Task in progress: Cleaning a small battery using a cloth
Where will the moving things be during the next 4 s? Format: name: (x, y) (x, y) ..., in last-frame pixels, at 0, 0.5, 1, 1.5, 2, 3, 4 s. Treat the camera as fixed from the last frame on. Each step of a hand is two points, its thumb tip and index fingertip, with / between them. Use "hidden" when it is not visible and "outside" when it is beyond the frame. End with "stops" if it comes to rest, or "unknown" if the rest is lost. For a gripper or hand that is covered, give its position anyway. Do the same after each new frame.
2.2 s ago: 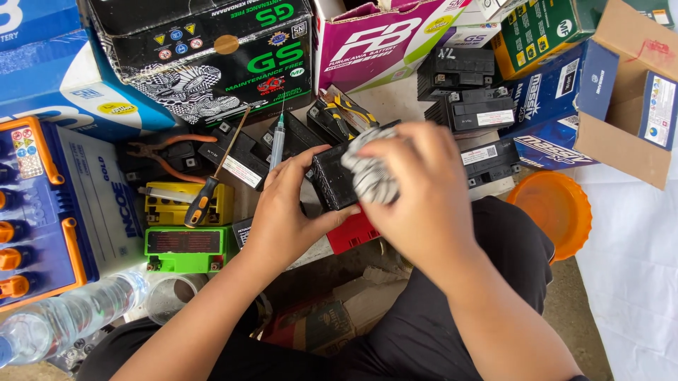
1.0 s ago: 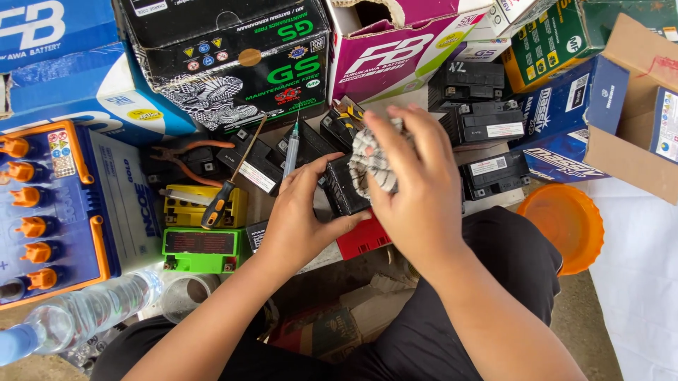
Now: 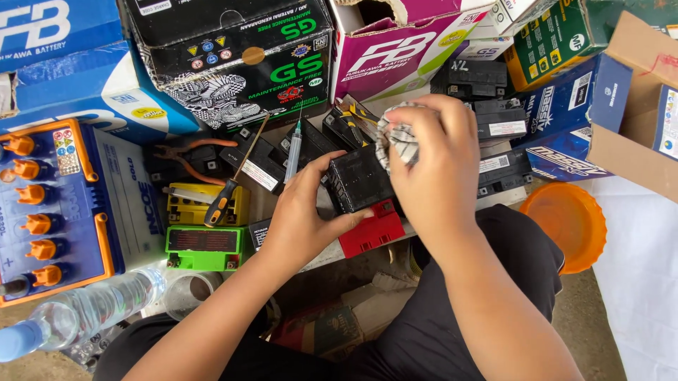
checkered white cloth: (396, 141) (391, 142) (395, 142) (396, 136) (371, 150) (342, 176) (333, 172)
small black battery with ribbed sides: (371, 176) (366, 176) (368, 178) (370, 176) (355, 182) (355, 170) (367, 172)
left hand: (365, 218)/(339, 156) (364, 218)/(337, 155) (365, 218)/(339, 156) (365, 217)/(338, 154) (363, 217)/(339, 152) (355, 217)/(339, 160) (350, 216)/(336, 162)
right hand: (397, 142)/(393, 118) (391, 152)/(387, 120) (395, 147)/(394, 115) (398, 145)/(396, 108) (380, 167)/(365, 126) (344, 194)/(331, 159) (338, 191)/(320, 160)

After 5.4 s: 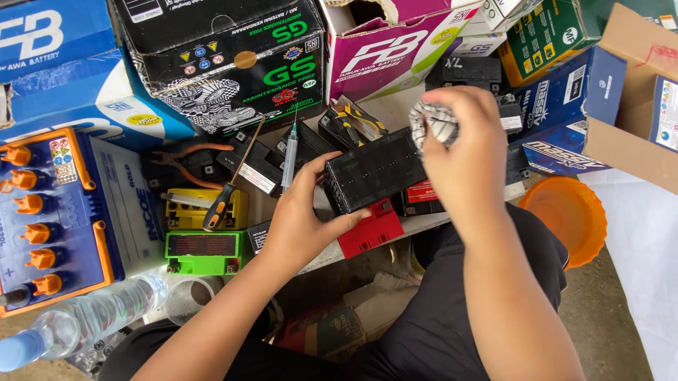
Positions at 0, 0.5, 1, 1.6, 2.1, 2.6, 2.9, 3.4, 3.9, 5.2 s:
checkered white cloth: (433, 125) (432, 157) (430, 172) (442, 161) (442, 169) (431, 208) (431, 210) (443, 183) (439, 195) (388, 154)
small black battery with ribbed sides: (378, 169) (375, 172) (378, 169) (376, 170) (375, 169) (379, 171) (381, 171) (386, 170) (385, 167) (357, 180)
left hand: (363, 218)/(334, 157) (357, 218)/(333, 157) (356, 216)/(339, 163) (349, 215)/(339, 147) (358, 214)/(351, 143) (363, 213)/(358, 145) (367, 212)/(358, 144) (361, 219)/(328, 142) (365, 208)/(353, 152) (325, 199)/(317, 138)
right hand: (428, 129)/(428, 102) (409, 188)/(425, 101) (408, 201)/(400, 102) (419, 199)/(408, 127) (420, 204)/(413, 134) (407, 203)/(400, 160) (404, 204)/(407, 168) (450, 188)/(431, 148) (460, 185)/(441, 172) (372, 161)/(377, 128)

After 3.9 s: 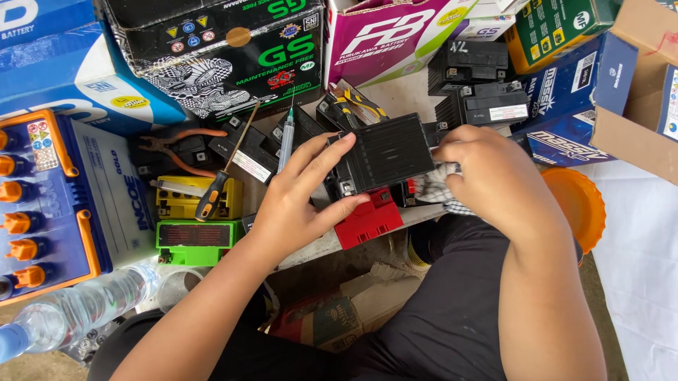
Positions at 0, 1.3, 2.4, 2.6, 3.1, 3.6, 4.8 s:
checkered white cloth: (439, 185) (388, 142) (379, 144) stops
small black battery with ribbed sides: (383, 156) (352, 170) stops
left hand: (363, 199)/(350, 140) (321, 189)/(312, 124) (287, 249)/(299, 195) (292, 260)/(303, 204) (247, 211)/(267, 198) (249, 202)/(248, 208) (253, 206)/(249, 214)
right hand: (460, 175)/(441, 162) (371, 150)/(377, 113) (365, 145)/(368, 129) (366, 145)/(367, 128) (365, 142)/(366, 128) (364, 147)/(366, 131) (365, 150)/(366, 132)

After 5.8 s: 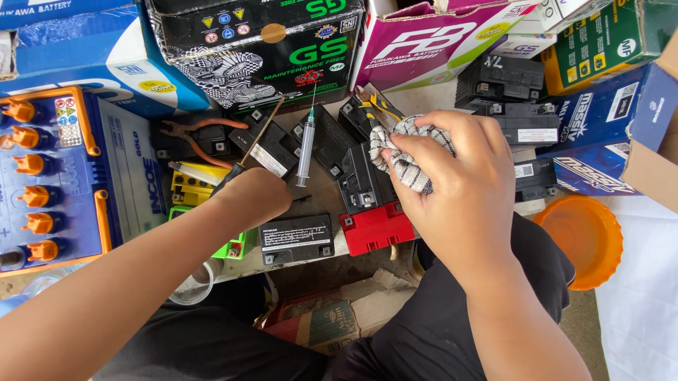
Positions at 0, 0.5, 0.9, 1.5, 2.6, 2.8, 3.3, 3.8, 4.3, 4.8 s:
checkered white cloth: (408, 155) (408, 153) (406, 154) (403, 153) (406, 155) (405, 157) (406, 157) (407, 160) (401, 161) (382, 189)
thin black battery cap strip: (298, 200) (292, 206) (282, 179) (316, 176) (328, 182) (340, 181) (346, 184) (346, 185) hidden hidden
left hand: (265, 203)/(260, 206) (259, 208)/(267, 212) (269, 195)/(290, 176) (320, 185)/(328, 168) (315, 183)/(324, 170) (335, 185)/(339, 174) (351, 200)/(347, 173) (349, 196)/(344, 175) (352, 201)/(346, 177) (382, 214)/(350, 180)
right hand: (393, 156)/(397, 140) (392, 153)/(398, 138) (392, 155)/(396, 138) (390, 159)/(392, 139) (391, 154)/(395, 139) (392, 156)/(396, 141) (393, 157)/(395, 142) (393, 158)/(395, 144) (389, 161)/(387, 139) (383, 215)/(363, 184)

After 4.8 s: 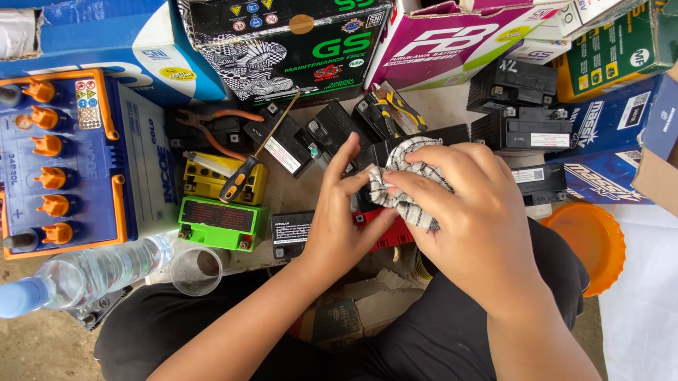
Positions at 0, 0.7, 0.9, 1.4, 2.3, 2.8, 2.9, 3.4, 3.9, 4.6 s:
checkered white cloth: (406, 182) (437, 155) (386, 168) (397, 158) (466, 130) (402, 153) (428, 140) (494, 125) (478, 127) (480, 144)
small black battery with ribbed sides: (394, 169) (401, 167) (396, 172) (384, 183) (412, 167) (389, 173) (398, 170) (428, 154) (432, 162) (421, 166)
left hand: (397, 209)/(369, 173) (397, 200)/(379, 163) (391, 202)/(377, 174) (393, 202)/(382, 167) (394, 203)/(386, 160) (392, 202)/(383, 165) (393, 201)/(384, 159) (406, 194)/(402, 152) (425, 201)/(454, 158) (408, 205)/(438, 160)
right hand: (404, 209)/(388, 177) (427, 160)/(427, 138) (384, 177)/(373, 146) (403, 175)/(394, 136) (456, 125)/(467, 117) (402, 158)/(399, 128) (421, 139)/(420, 124) (473, 110)/(477, 100) (459, 124)/(463, 115) (458, 124)/(472, 113)

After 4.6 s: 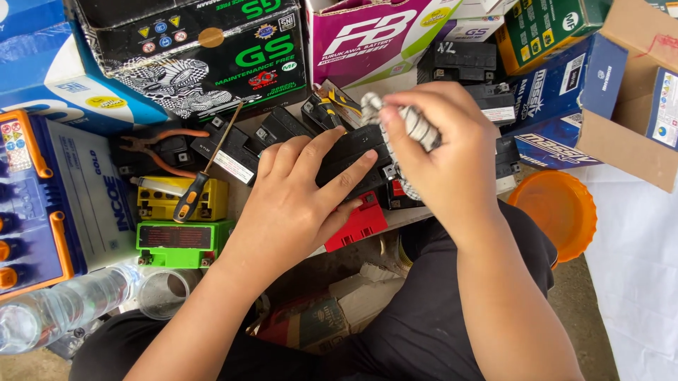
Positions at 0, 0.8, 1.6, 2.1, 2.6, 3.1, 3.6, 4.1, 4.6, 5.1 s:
checkered white cloth: (408, 129) (421, 113) (354, 141) (355, 149) (350, 223) (355, 227) (384, 253) (335, 140) (309, 138) (427, 97)
small black battery with ribbed sides: (358, 159) (344, 167) (331, 174) (326, 177) (345, 164) (344, 165) (348, 168) (321, 175) (312, 181) (350, 168)
thin black battery cap strip: (352, 162) (345, 165) (337, 173) (333, 174) (345, 160) (345, 162) (349, 168) stops
left hand: (352, 199)/(371, 151) (318, 177)/(313, 136) (315, 179)/(304, 127) (313, 181)/(297, 124) (318, 179)/(315, 134) (316, 179)/(313, 135) (318, 181)/(313, 137) (313, 180)/(284, 124) (314, 182)/(284, 127) (319, 183)/(292, 129)
right hand: (384, 112)/(394, 99) (417, 98)/(419, 76) (362, 160)/(343, 115) (359, 172)/(337, 127) (358, 247)/(339, 192) (362, 255)/(342, 200) (393, 265)/(367, 213) (357, 149)/(330, 107) (315, 173)/(292, 112) (438, 103)/(421, 60)

